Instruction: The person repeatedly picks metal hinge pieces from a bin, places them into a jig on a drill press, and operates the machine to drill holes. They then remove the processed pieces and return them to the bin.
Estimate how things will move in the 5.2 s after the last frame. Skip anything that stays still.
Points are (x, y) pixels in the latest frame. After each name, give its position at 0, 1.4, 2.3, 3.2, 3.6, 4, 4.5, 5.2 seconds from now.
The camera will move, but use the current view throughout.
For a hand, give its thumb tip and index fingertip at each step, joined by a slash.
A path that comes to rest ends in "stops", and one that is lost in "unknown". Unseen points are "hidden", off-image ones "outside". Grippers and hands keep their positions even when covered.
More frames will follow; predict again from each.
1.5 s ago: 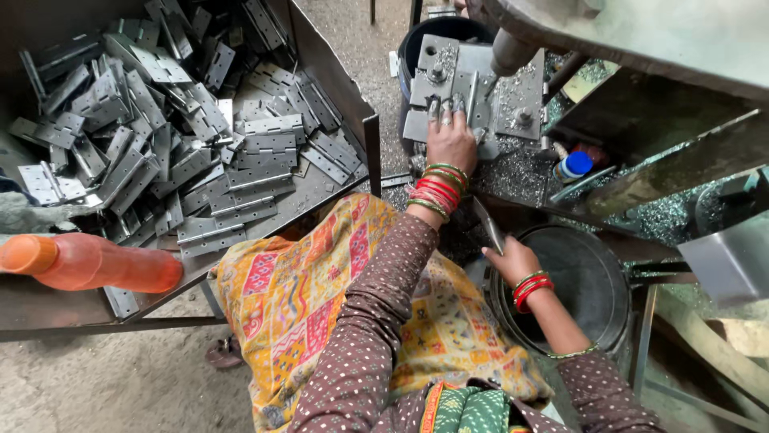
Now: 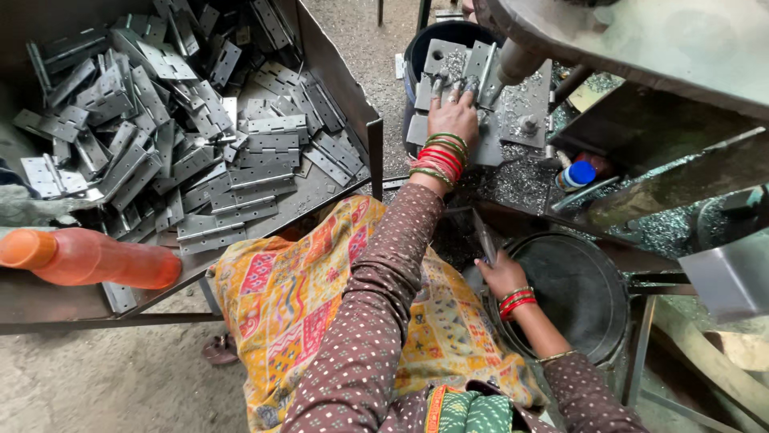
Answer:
metal drill press lever: (484, 238) (492, 223) (488, 228) (494, 220) (496, 225) (524, 220) (532, 223) (491, 222)
steel hinge: (483, 75) (478, 133) (478, 104) (482, 78) (484, 66) stops
steel hinge: (261, 177) (261, 177) (261, 177) (261, 177) (261, 177) (261, 185) (275, 194) (471, 131)
left hand: (469, 113)/(469, 116) (471, 158)/(464, 144) (475, 130)/(469, 121) (471, 125)/(469, 124) (452, 147)/(458, 127) (285, 181)/(272, 152) (299, 181)/(302, 179) (479, 169)/(448, 145)
right hand: (472, 256)/(491, 258) (486, 245)/(508, 250) (483, 249)/(506, 253) (488, 247)/(511, 250) (480, 248)/(500, 251) (519, 245)/(542, 257) (526, 248)/(549, 261) (487, 244)/(508, 248)

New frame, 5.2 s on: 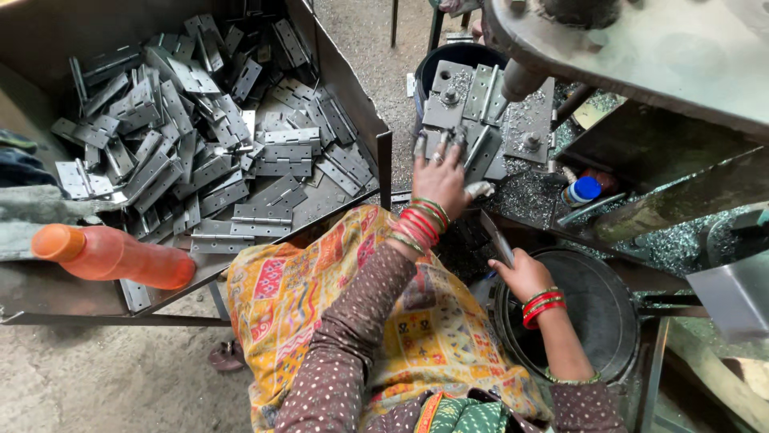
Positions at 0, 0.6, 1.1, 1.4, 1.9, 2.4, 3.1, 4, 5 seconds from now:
steel hinge: (476, 150) (482, 138) (482, 135) (482, 127) (484, 115) (486, 101) (481, 152) (457, 143) (481, 135)
left hand: (484, 186)/(455, 163) (488, 169)/(470, 152) (477, 167)/(469, 157) (475, 161)/(472, 152) (476, 152)/(474, 152) (483, 153)/(475, 147) (472, 193)/(471, 182) (472, 171)/(443, 145) (485, 166)/(470, 151)
right hand: (492, 261)/(513, 265) (483, 272)/(498, 273) (479, 268)/(498, 269) (496, 264)/(516, 269) (495, 261)/(518, 263) (494, 263)/(516, 266) (489, 257)/(512, 263) (489, 257)/(509, 264) (479, 269)/(498, 270)

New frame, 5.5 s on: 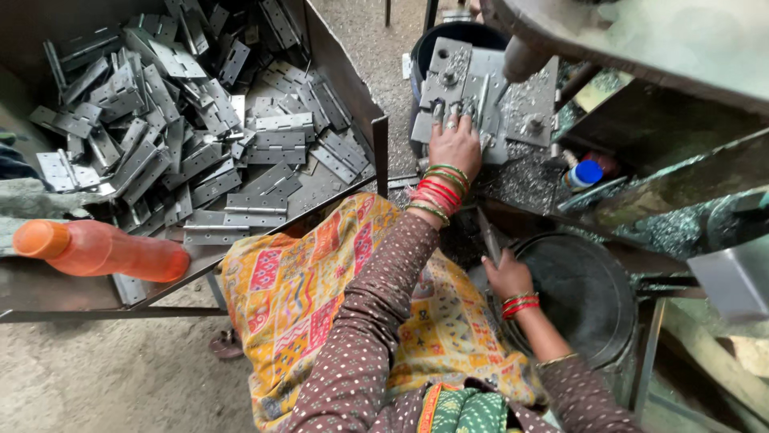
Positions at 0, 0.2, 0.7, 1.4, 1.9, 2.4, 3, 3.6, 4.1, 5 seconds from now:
metal drill press lever: (489, 237) (498, 222) (500, 223) (519, 216) (547, 226) (542, 216) (548, 235) (512, 231) (492, 225) (485, 237)
steel hinge: (482, 103) (483, 99) (488, 84) (487, 71) stops
steel hinge: (255, 210) (255, 210) (255, 210) (255, 210) (257, 203) (273, 189) (274, 196) (302, 122) (458, 126) (480, 115)
left hand: (471, 137)/(468, 132) (475, 134)/(472, 129) (473, 132)/(475, 123) (358, 155)/(355, 135) (285, 179)/(282, 169) (290, 183)/(282, 175) (281, 187)/(280, 184) (307, 135)/(304, 121) (467, 160)/(455, 137) (478, 151)/(467, 136)
right hand: (480, 257)/(499, 260) (495, 250)/(517, 253) (495, 248)/(517, 252) (514, 244)/(538, 258) (539, 249)/(564, 262) (535, 240)/(561, 253) (539, 261)/(566, 278) (505, 253)/(524, 266) (486, 247)/(504, 254) (476, 259)/(497, 262)

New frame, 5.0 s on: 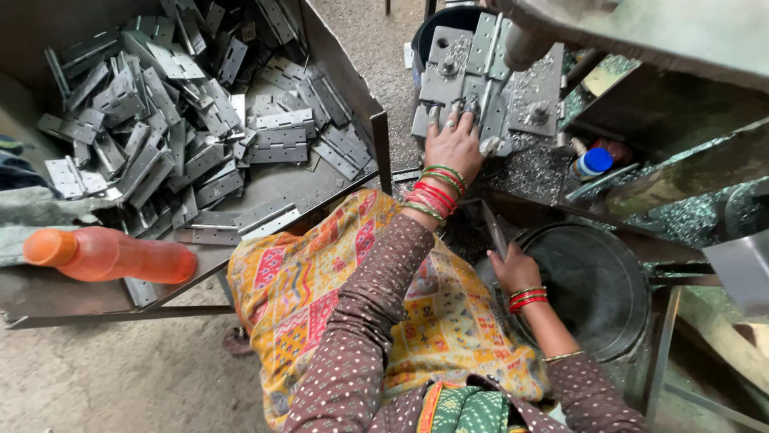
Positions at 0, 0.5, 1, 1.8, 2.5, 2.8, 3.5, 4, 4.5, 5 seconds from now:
metal drill press lever: (494, 230) (495, 231) (496, 231) (501, 216) (498, 215) (497, 217) (495, 229) stops
steel hinge: (483, 108) (486, 89) (490, 78) (484, 75) (447, 111) (455, 112) (482, 112) (483, 110) (482, 94) (488, 79)
left hand: (484, 143)/(472, 128) (476, 128)/(471, 119) (480, 124)/(478, 121) (470, 126)/(472, 127) (482, 126)/(481, 109) (472, 140)/(442, 112) (487, 142)/(472, 132) (479, 145)/(471, 131) (473, 137)/(471, 129) (476, 128)/(474, 119)
right hand: (484, 252)/(506, 255) (487, 249)/(508, 253) (489, 249)/(509, 253) (497, 241)/(519, 247) (492, 240)/(512, 246) (493, 239)/(515, 245) (487, 250)/(508, 253) stops

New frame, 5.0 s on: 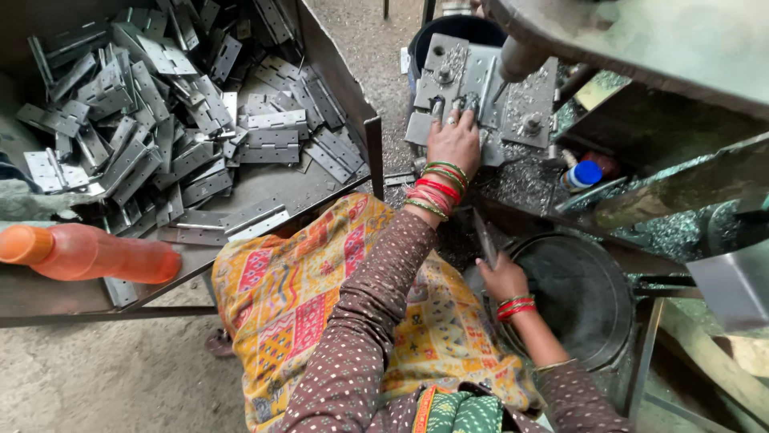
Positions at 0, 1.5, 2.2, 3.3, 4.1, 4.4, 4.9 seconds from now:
metal drill press lever: (484, 238) (506, 225) (488, 225) (489, 232) (493, 230) (486, 240) (492, 220)
steel hinge: (484, 88) (481, 63) (481, 63) (481, 63) hidden hidden hidden
steel hinge: (255, 220) (275, 189) (448, 127) (480, 100) (484, 86) (485, 70) (474, 140)
left hand: (471, 135)/(468, 127) (275, 185)/(282, 174) (456, 154)/(431, 127) (473, 129)/(469, 119) (470, 133)/(472, 121) (470, 116)/(473, 107) (467, 179)/(467, 162)
right hand: (476, 257)/(496, 258) (500, 249)/(520, 262) (481, 246)/(501, 252) (485, 256)/(505, 260) (486, 254)/(504, 256) (477, 258)/(498, 263) (485, 244)/(507, 252)

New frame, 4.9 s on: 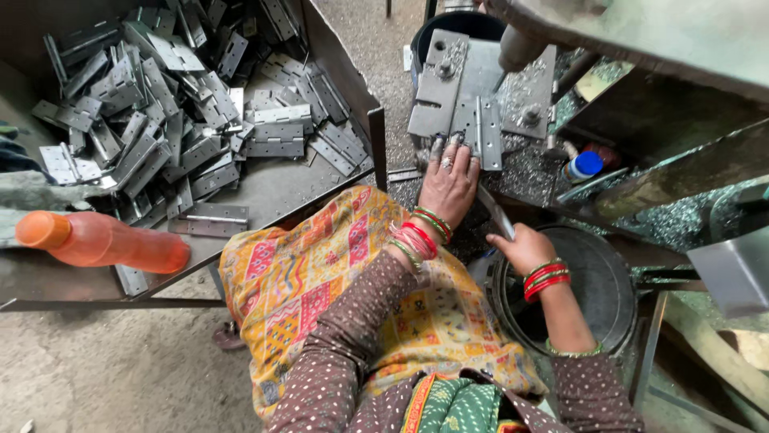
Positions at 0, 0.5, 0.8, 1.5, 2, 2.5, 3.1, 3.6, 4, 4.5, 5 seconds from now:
metal drill press lever: (496, 214) (495, 215) (494, 215) (490, 232) (488, 230) (492, 225) (487, 226) (493, 223) (513, 221) (539, 228) (547, 226)
steel hinge: (477, 132) (469, 93) (452, 102) (481, 110) (481, 92) (487, 78) (486, 79) (486, 64) stops
steel hinge: (275, 140) (275, 140) (275, 140) (275, 140) (275, 140) (275, 140) (275, 140) (275, 140) (275, 140) (287, 150) (286, 141)
left hand: (471, 172)/(471, 155) (505, 121)/(501, 119) (446, 120)/(440, 98) (472, 144)/(471, 131) (476, 127)/(473, 120) (481, 117)/(482, 113) (476, 121)/(477, 110) (474, 109)/(474, 108) (435, 137)/(432, 117) (290, 149)/(294, 131) (303, 141)/(301, 134)
right hand: (489, 237)/(511, 245) (489, 238)/(513, 245) (489, 238)/(509, 245) (481, 251)/(502, 255) (483, 249)/(502, 252) (488, 246)/(505, 250) (482, 246)/(503, 250) (483, 248)/(504, 250) (504, 241)/(526, 251) (533, 254)/(558, 269) (539, 248)/(564, 265)

